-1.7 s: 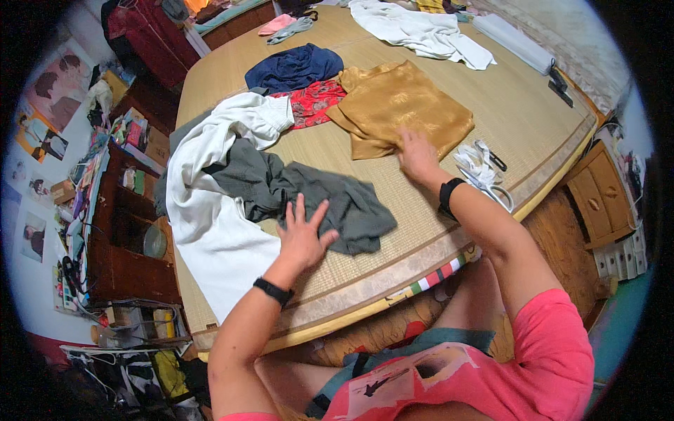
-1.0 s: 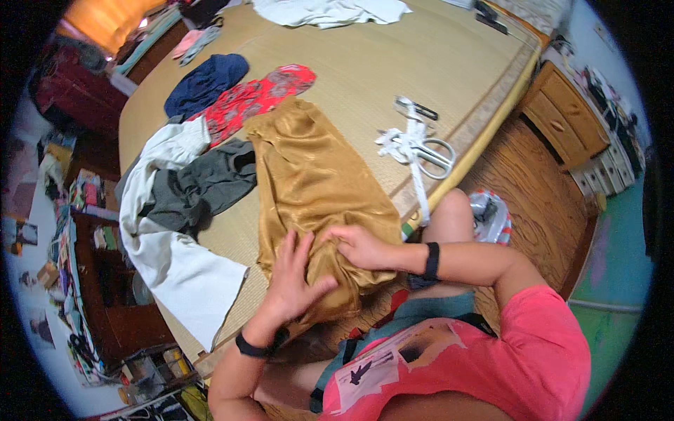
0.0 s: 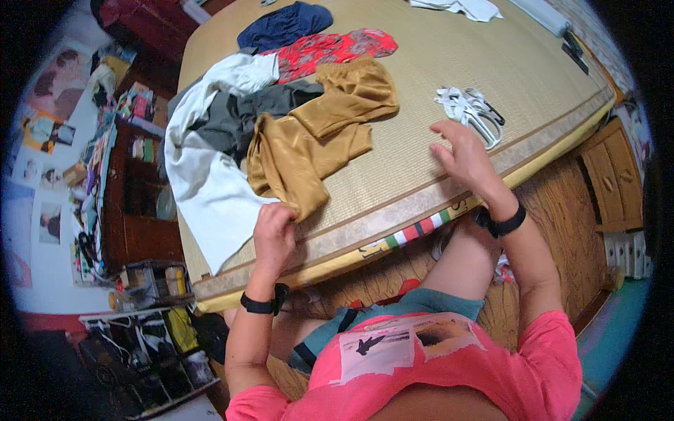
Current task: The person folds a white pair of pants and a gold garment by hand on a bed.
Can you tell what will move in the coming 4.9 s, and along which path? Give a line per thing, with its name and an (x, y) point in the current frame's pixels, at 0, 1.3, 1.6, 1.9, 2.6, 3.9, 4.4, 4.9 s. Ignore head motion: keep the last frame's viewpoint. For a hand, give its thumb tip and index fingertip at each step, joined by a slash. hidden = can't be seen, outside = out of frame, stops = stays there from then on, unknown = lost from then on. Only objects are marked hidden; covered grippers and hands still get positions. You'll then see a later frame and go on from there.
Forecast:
gold satin pants: (316, 132) (354, 161) (336, 158) (319, 184) (309, 220) (293, 124) (283, 84) (307, 60)
left hand: (285, 222)/(288, 215) (308, 203)/(279, 183) (287, 198)/(270, 180) (276, 290)/(276, 271) (163, 390)/(137, 367) (101, 221)/(100, 213) (63, 239)/(62, 228) (76, 273)/(73, 262)
right hand: (435, 147)/(435, 129) (458, 148)/(447, 146) (416, 185)/(409, 184) (342, 290)/(336, 287) (382, 148)/(372, 143) outside unknown

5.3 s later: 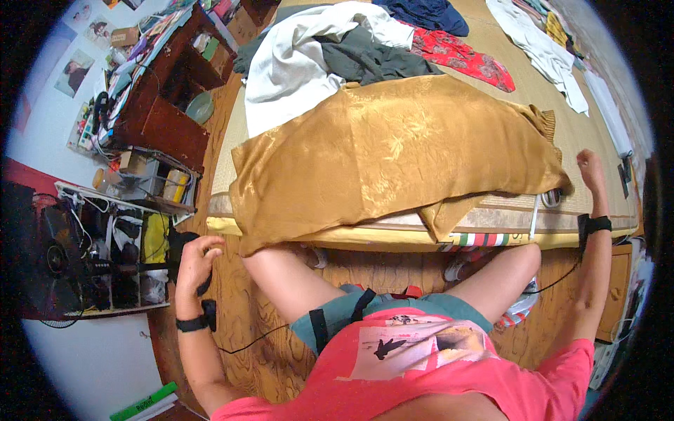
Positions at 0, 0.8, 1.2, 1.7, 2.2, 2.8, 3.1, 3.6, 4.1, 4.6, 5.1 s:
gold satin pants: (395, 153) (386, 174) (413, 177) (419, 184) (418, 174) (417, 178) (403, 188) (374, 197) (375, 199) (373, 199) (370, 195)
left hand: (213, 249)/(215, 240) (230, 154)/(226, 155) (202, 234)/(199, 233) (213, 263)/(209, 260) (210, 268)/(207, 265) (208, 272)/(202, 265) (224, 274)/(213, 258) (239, 275)/(226, 260) (254, 277)/(241, 265) (262, 280)/(250, 274) (224, 278)/(223, 274)
right hand: (573, 155)/(574, 153) (443, 103)/(435, 95) (483, 169)/(481, 164) (474, 185)/(472, 179) (478, 181)/(476, 177) (491, 166)/(489, 159) (501, 158)/(500, 151) (507, 155)/(505, 150) (495, 168)/(494, 165) (492, 172)/(492, 168) (514, 153)/(512, 149)

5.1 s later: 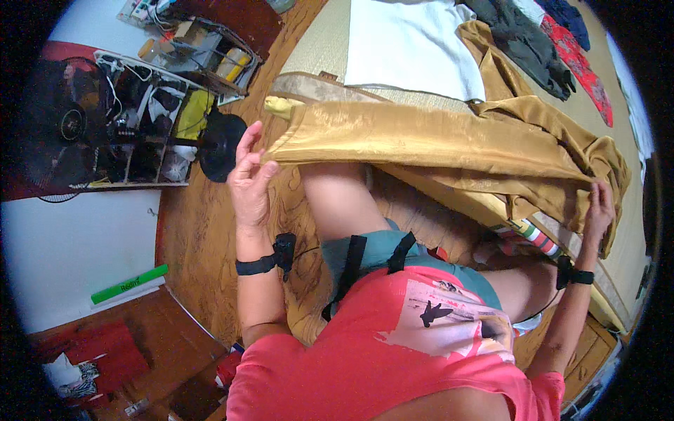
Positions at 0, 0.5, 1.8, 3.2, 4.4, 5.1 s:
gold satin pants: (463, 139) (475, 173) (500, 137) (474, 132) (549, 180) (563, 199)
left hand: (276, 161)/(276, 156) (244, 122)/(245, 125) (334, 45)/(330, 25) (341, 87)/(334, 52) (454, 186)/(476, 141) (454, 186)/(453, 181)
right hand: (596, 186)/(596, 181) (621, 172)/(618, 169) (573, 130)/(572, 126) (556, 148)/(571, 130) (594, 255)/(601, 251) (594, 278)/(602, 273)

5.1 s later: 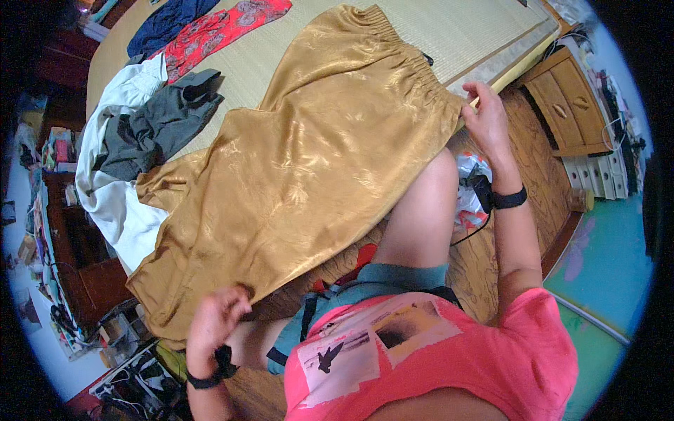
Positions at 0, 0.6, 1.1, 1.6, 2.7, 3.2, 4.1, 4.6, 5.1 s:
gold satin pants: (305, 168) (308, 163) (313, 161) (308, 165) (295, 193) (292, 194) (306, 183) (281, 188) (263, 194)
left hand: (245, 296)/(241, 296) (297, 85)/(283, 87) (296, 86)/(281, 93) (296, 162)/(282, 123) (251, 298)/(238, 275) (253, 311)/(254, 303) (252, 317)/(252, 312) (289, 266)/(286, 250) (338, 206)/(324, 199)
right hand: (460, 103)/(460, 86) (349, 160)/(356, 154) (350, 162)/(361, 158) (447, 116)/(454, 100) (480, 89)/(478, 90) (467, 109)/(469, 112) (460, 132)/(463, 119) (402, 148)/(390, 130) (360, 197)/(345, 187)

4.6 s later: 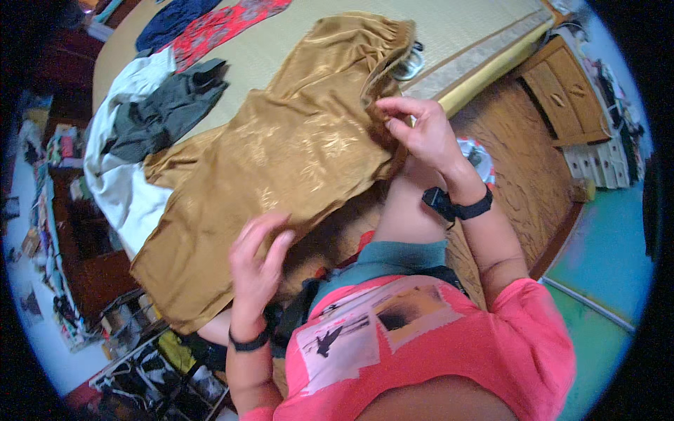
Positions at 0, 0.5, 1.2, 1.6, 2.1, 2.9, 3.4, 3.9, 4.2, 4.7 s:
gold satin pants: (279, 163) (263, 168) (272, 161) (270, 163) (270, 163) (272, 159) (272, 155) stops
left hand: (287, 236)/(284, 220) (334, 179)/(320, 173) (329, 165)/(326, 153) (334, 177)/(333, 156) (337, 174)/(335, 162) (338, 165)/(336, 142) (334, 159)/(337, 158) (331, 152)/(337, 155) (335, 149)/(337, 156) (337, 155)/(338, 161)
right hand: (392, 122)/(379, 106) (354, 170)/(340, 159) (347, 173)/(350, 159) (349, 170)/(352, 163) (353, 173)/(356, 166) (351, 160)/(356, 158) (350, 161)/(355, 158) (363, 160)/(367, 154) (365, 171)/(368, 158) (349, 174)/(356, 161)

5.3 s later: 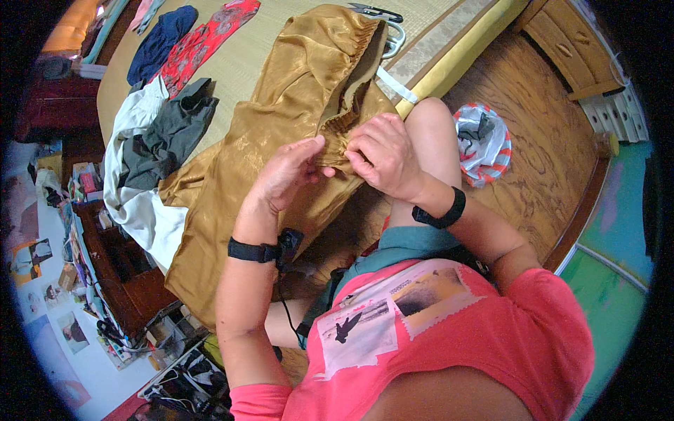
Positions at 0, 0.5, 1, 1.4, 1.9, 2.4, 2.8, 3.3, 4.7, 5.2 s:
gold satin pants: (263, 153) (259, 161) (261, 162) (261, 158) (260, 157) (268, 158) (268, 166) (263, 168) (266, 168) (263, 160)
left hand: (320, 139)/(329, 147) (335, 157)/(333, 158) (340, 150)/(337, 157) (335, 148)/(334, 155) (327, 142)/(324, 120) (349, 162)/(344, 114) (348, 166)/(339, 124) (337, 161)/(337, 141) (334, 163)/(325, 156) (311, 150)/(308, 143)
right hand: (351, 154)/(356, 149) (352, 158)/(353, 152) (355, 160)/(348, 154) (347, 166)/(352, 152) (356, 153)/(358, 149) (360, 156)/(364, 153) (368, 152)/(368, 144) (383, 149)/(377, 144) (382, 145)/(383, 139) (384, 151)/(384, 141)

